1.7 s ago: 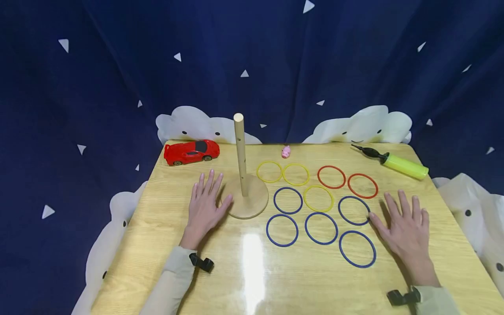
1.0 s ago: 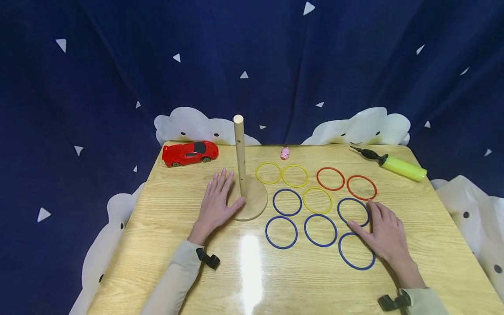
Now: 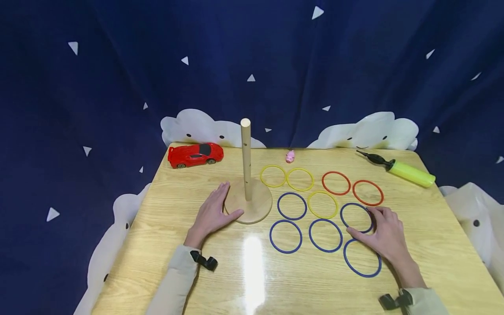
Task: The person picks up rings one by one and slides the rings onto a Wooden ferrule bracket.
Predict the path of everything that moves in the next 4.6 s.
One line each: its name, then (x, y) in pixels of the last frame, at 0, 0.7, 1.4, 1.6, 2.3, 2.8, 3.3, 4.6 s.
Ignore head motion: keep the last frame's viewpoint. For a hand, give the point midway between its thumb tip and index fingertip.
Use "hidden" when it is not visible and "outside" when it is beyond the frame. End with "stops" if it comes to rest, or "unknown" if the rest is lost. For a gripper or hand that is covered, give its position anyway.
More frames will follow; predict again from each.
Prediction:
blue plastic ring: (357, 218) (358, 217) (334, 172) (322, 160) (281, 123) (247, 140) (243, 173) (250, 204)
right hand: (359, 219) (360, 217) (338, 174) (327, 161) (286, 122) (252, 140) (247, 172) (256, 201)

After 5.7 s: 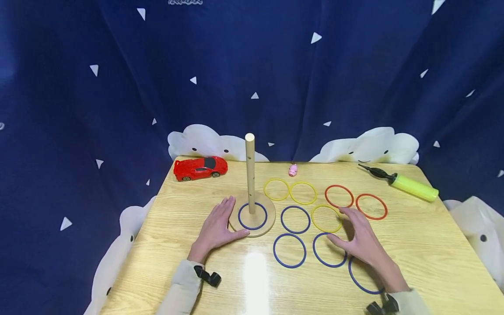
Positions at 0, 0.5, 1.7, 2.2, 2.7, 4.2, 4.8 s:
blue plastic ring: (367, 273) (367, 273) (368, 274) (370, 269) (358, 238) (273, 141) (259, 163)
right hand: (335, 222) (362, 251) (368, 275) (371, 270) (361, 239) (278, 142) (264, 163)

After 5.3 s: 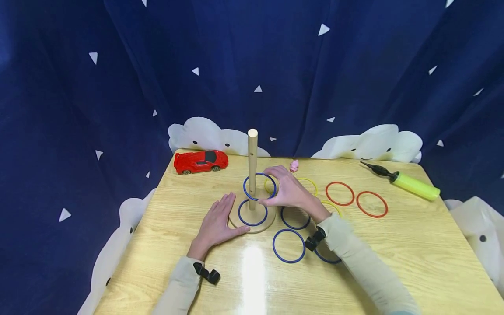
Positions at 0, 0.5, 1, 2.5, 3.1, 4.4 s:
blue plastic ring: (260, 188) (262, 201) (262, 205) stops
right hand: (264, 188) (265, 200) (265, 204) (362, 201) (373, 205) (373, 208)

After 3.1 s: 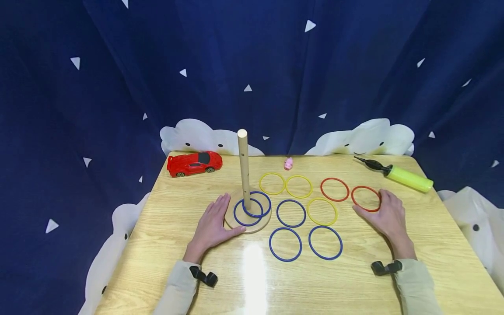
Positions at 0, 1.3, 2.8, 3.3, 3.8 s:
red plastic ring: (366, 199) (366, 201) (345, 195) (322, 183) (303, 171)
right hand: (368, 200) (368, 203) (347, 196) (327, 184) (308, 173)

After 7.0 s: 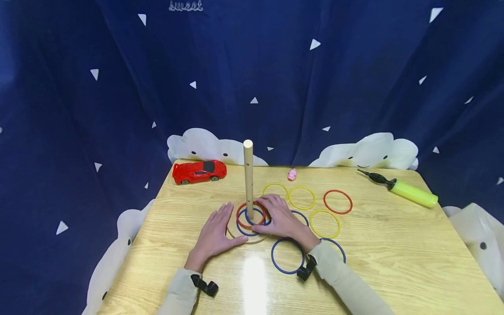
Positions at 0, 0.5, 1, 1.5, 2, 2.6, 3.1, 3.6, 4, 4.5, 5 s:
red plastic ring: (338, 201) (338, 201) (338, 201) (338, 202) (339, 200) (339, 201) (343, 200) (343, 201) (343, 201) (344, 198) (342, 186)
right hand: (257, 213) (287, 199) (319, 198) (344, 198) (341, 201) (341, 203) (345, 202) (346, 204) (346, 204) (347, 200) (344, 187)

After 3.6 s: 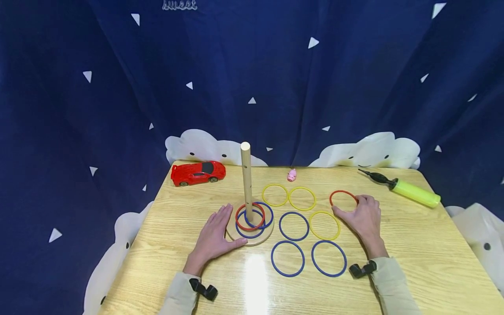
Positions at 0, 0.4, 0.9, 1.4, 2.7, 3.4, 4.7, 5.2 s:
red plastic ring: (344, 202) (344, 202) (345, 199) (343, 187) (269, 148) (248, 188) (251, 209) (251, 209)
right hand: (347, 205) (347, 204) (347, 200) (345, 188) (271, 150) (251, 188) (264, 204) (298, 207)

